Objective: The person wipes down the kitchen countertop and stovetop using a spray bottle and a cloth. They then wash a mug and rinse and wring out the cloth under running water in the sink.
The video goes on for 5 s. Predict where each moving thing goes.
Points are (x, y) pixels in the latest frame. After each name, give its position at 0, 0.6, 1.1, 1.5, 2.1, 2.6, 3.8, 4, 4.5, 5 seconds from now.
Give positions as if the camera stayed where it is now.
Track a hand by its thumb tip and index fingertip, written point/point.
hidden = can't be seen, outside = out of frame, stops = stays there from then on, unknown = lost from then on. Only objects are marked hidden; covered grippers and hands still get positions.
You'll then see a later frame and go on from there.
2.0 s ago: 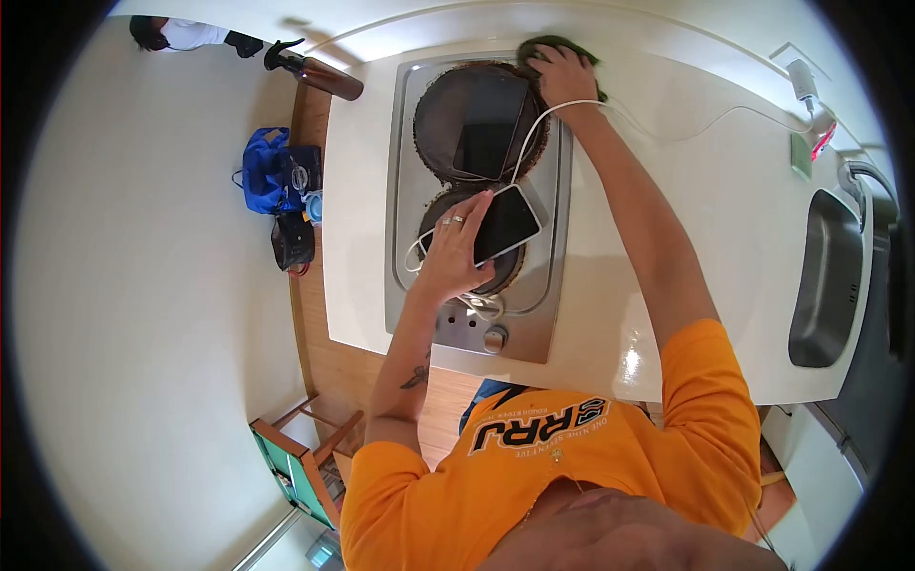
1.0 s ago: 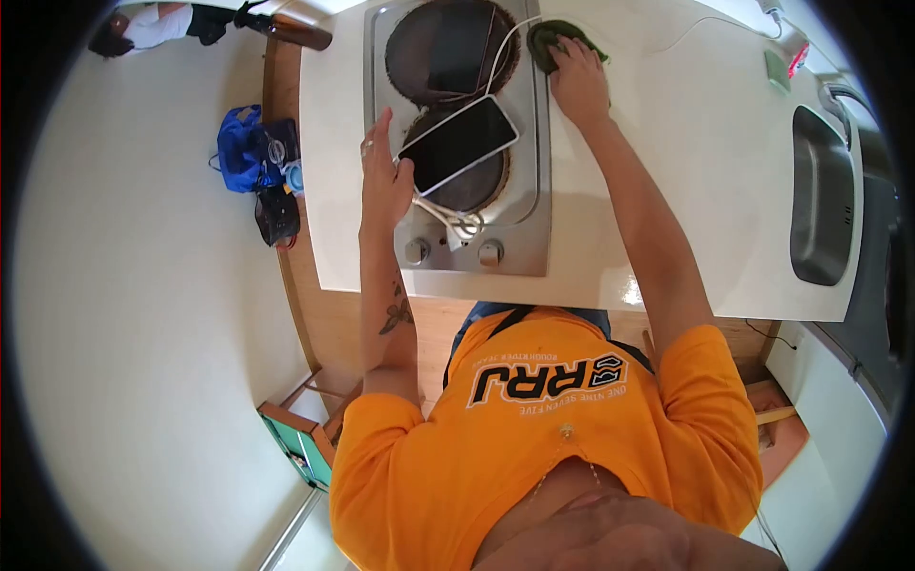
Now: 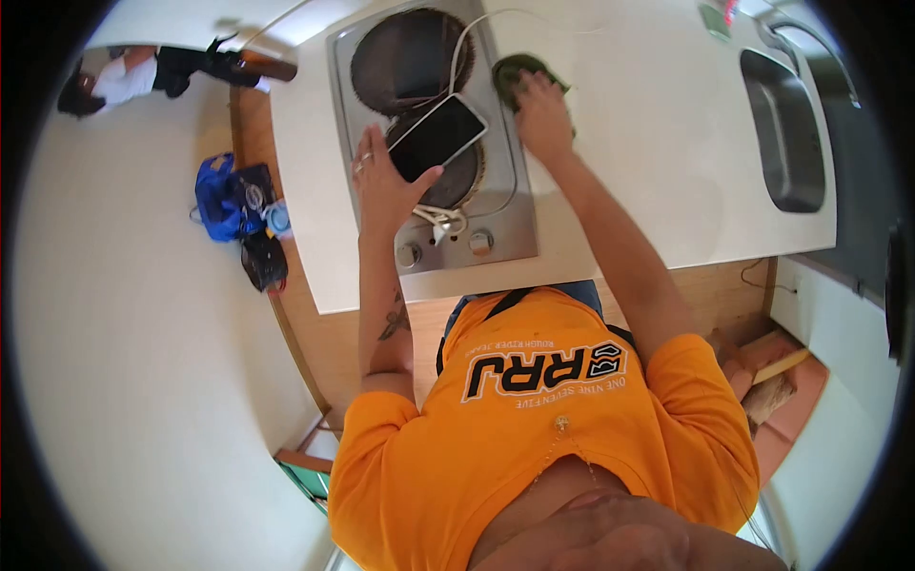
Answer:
dark green cloth: (525, 79) (722, 98) (526, 4) outside outside (582, 15) (530, 10) outside (646, 35) (605, 122)
white-edged smartphone with power bank: (436, 138) (437, 134) (437, 134) (457, 117) (442, 130) (498, 77) (498, 92) (499, 87) (500, 87) (507, 90)
long white charging cable: (558, 26) (558, 26) (585, 5) (690, 78) stops
left hand: (440, 166)/(375, 122) (575, 61)/(551, 14) (532, 10)/outside (495, 89)/(471, 42) (454, 152)/(430, 95) (530, 80)/(472, 70) (527, 93)/(472, 91) (528, 90)/(471, 81) (530, 90)/(465, 82) (528, 85)/(456, 81)
right hand: (524, 112)/(517, 88) (710, 117)/(713, 98) (510, 29)/(506, 13) outside unknown

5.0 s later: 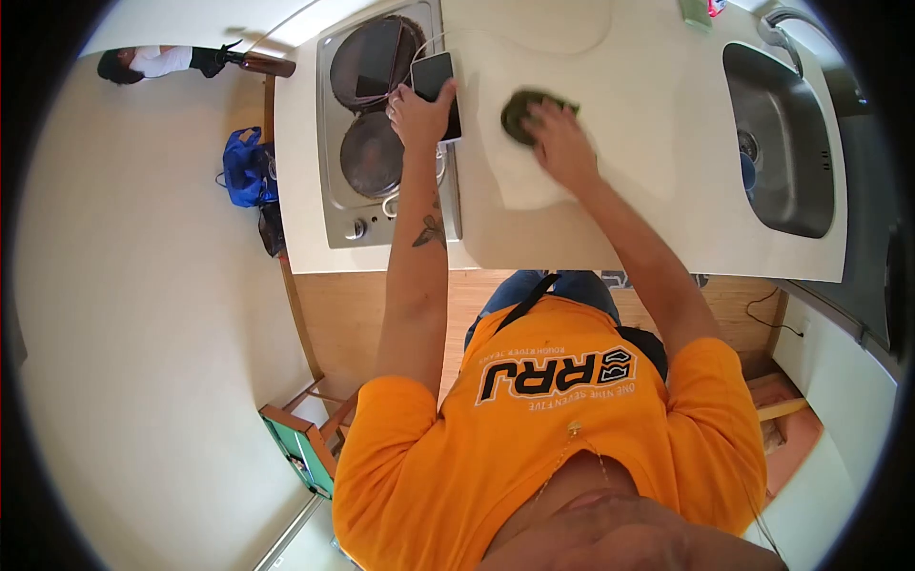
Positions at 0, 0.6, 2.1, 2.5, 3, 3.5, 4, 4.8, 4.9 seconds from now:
dark green cloth: (532, 114) (671, 153) (615, 122) (553, 60) (503, 244) (457, 262) (470, 257) (595, 210) (585, 176)
white-edged smartphone with power bank: (435, 89) (435, 91) (473, 54) (472, 53) (471, 62) stops
left hand: (453, 82)/(396, 82) (464, 102)/(414, 82) (501, 71)/(443, 43) (491, 74)/(434, 52) (369, 181)/(362, 162) (343, 283)/(339, 271) (362, 277)/(352, 262) (587, 120)/(574, 92) (590, 97)/(576, 72)
right hand: (539, 144)/(525, 123) (665, 180)/(661, 158) (612, 150)/(605, 122) (551, 87)/(538, 63) (525, 263)/(501, 253) (471, 284)/(449, 272) (489, 274)/(469, 265) (603, 239)/(584, 226) (586, 209)/(563, 195)

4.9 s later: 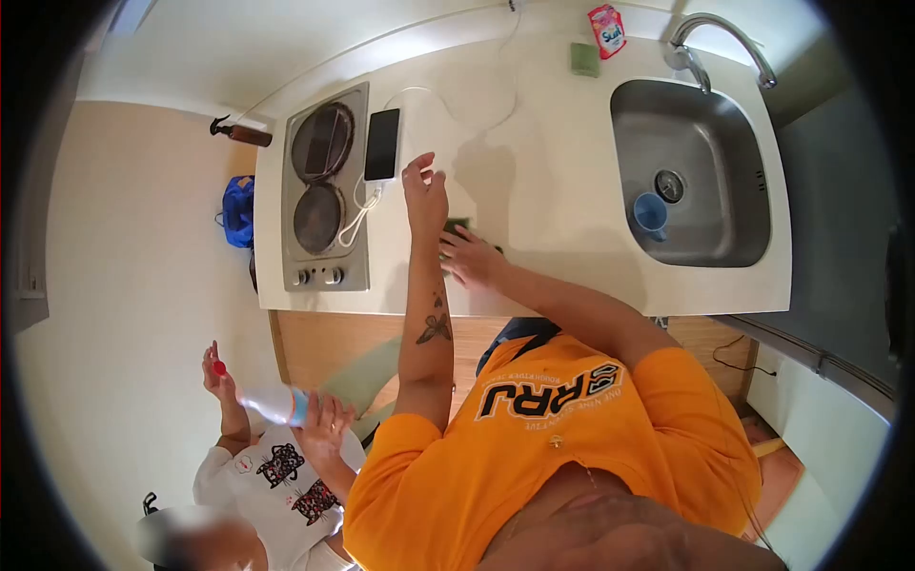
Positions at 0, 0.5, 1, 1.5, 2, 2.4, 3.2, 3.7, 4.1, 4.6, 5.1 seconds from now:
dark green cloth: (457, 236) (561, 116) (476, 88) (533, 74) (586, 263) (596, 196) (571, 63) (659, 106) (604, 63) (653, 46) (707, 120)
long white charging cable: (479, 131) (487, 128) (478, 113) (471, 134) (480, 136) stops
light green sponge: (585, 60) (585, 60) (585, 60) (585, 60) (585, 60) (582, 51) (547, 118) (585, 105) stops
left hand: (440, 171)/(431, 151) (523, 106)/(508, 98) (490, 100)/(481, 100) (482, 126)/(471, 116) (586, 78)/(568, 52) (597, 63)/(561, 34) (560, 132)/(522, 106) (610, 69)/(574, 36) (611, 15)/(592, 11) (592, 13)/(587, 18) (597, 16)/(584, 14)
right hand: (458, 263)/(438, 253) (562, 141)/(552, 123) (477, 108)/(467, 96) (534, 95)/(528, 76) (603, 289)/(586, 280) (594, 223)/(580, 210) (574, 77)/(566, 65) (664, 118)/(657, 100) (597, 74)/(590, 63) (649, 56)/(648, 50) (710, 100)/(706, 92)

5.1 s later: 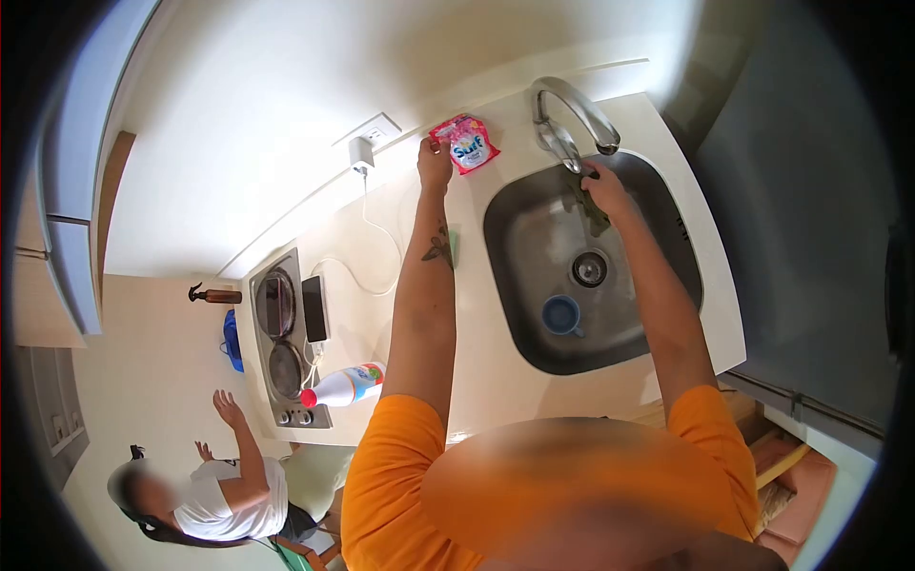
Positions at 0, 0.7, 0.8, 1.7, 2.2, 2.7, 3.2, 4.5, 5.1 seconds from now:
dark green cloth: (589, 200) (600, 222) (592, 222) (602, 227) (590, 241) (595, 238) (607, 258) (612, 256) (585, 238)
left hand: (448, 135)/(440, 135) (555, 217)/(541, 189) (566, 222)/(555, 193) (590, 206)/(586, 209) (594, 212)/(590, 213) (561, 223)/(556, 223) (579, 209)/(598, 220) (586, 207)/(589, 219) (555, 233)/(553, 227)
right hand: (584, 176)/(582, 165) (583, 203)/(590, 194) (589, 222)/(592, 214) (608, 220)/(604, 207) (597, 236)/(592, 211) (606, 209)/(606, 201) (587, 205)/(594, 212) (591, 202)/(591, 208) (613, 226)/(614, 214)

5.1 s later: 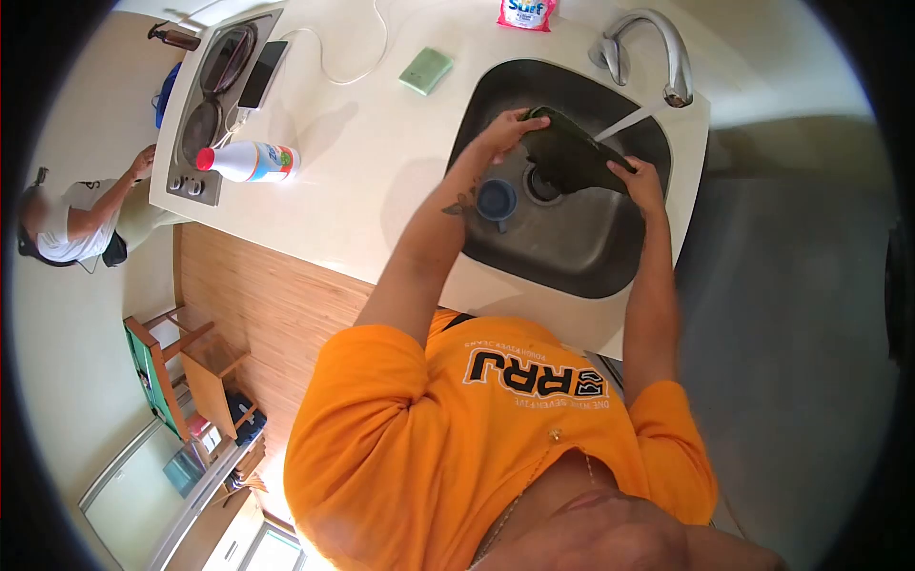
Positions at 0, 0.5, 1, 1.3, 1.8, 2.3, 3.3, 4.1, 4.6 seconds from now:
dark green cloth: (570, 154) (579, 179) (630, 171) (597, 145) (538, 237) (528, 174) (550, 245) (541, 244) (602, 176)
blue mug: (495, 200) (495, 200) (508, 209) (512, 203) (508, 212) (504, 222) (503, 201) (514, 149) (508, 149)
left hand: (550, 130)/(549, 125) (593, 135)/(586, 144) (536, 224)/(522, 180) (521, 226)/(514, 177) (509, 235)/(509, 184) (503, 245)/(508, 195) (507, 224)/(512, 177) (529, 168)/(526, 125) (582, 195)/(577, 174)
right hand: (601, 165)/(608, 157) (598, 138)/(600, 146) (651, 144)/(645, 143) (579, 153)/(580, 134) (526, 253)/(517, 236) (527, 203)/(524, 193) (561, 256)/(551, 239) (540, 252)/(539, 240) (630, 179)/(621, 164)

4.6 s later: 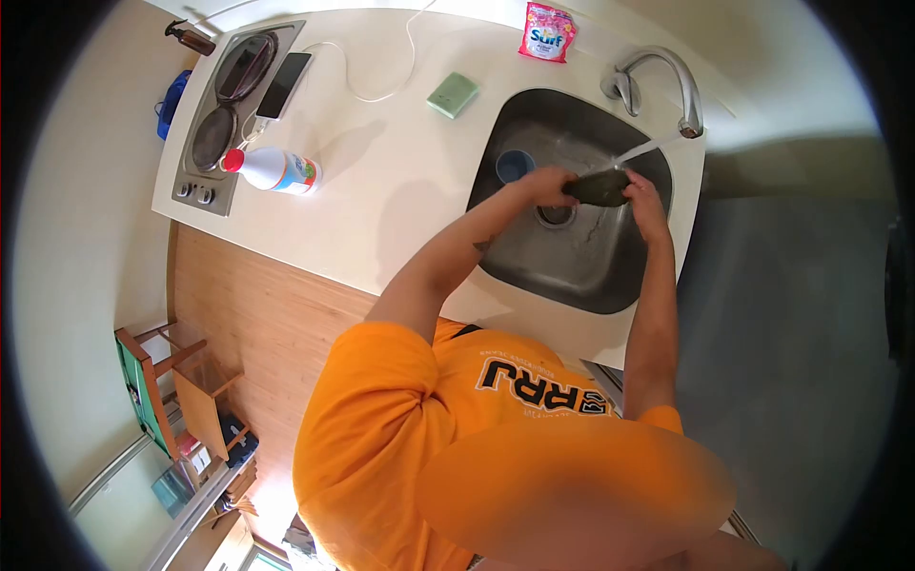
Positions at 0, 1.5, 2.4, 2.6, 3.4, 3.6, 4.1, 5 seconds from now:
dark green cloth: (599, 187) (585, 170) (560, 174) (548, 172) (516, 109) (504, 50) (586, 65) (582, 67)
pink Surf detergent pouch: (548, 33) (548, 33) (548, 33) (548, 33) (565, 34) (585, 107) (638, 228) (672, 259)
left hand: (581, 205)/(576, 187) (575, 141)/(579, 147) (553, 167)/(560, 166) (542, 166)/(548, 168) (519, 115)/(522, 114) (528, 55)/(525, 62) (596, 79)/(591, 79) (586, 75)/(584, 77)
right hand: (624, 188)/(616, 175) (617, 177)/(623, 171) (578, 168)/(579, 165) (549, 85)/(552, 79) (570, 51)/(582, 51) (595, 127)/(605, 117) (640, 241)/(646, 233) (671, 273)/(680, 269)

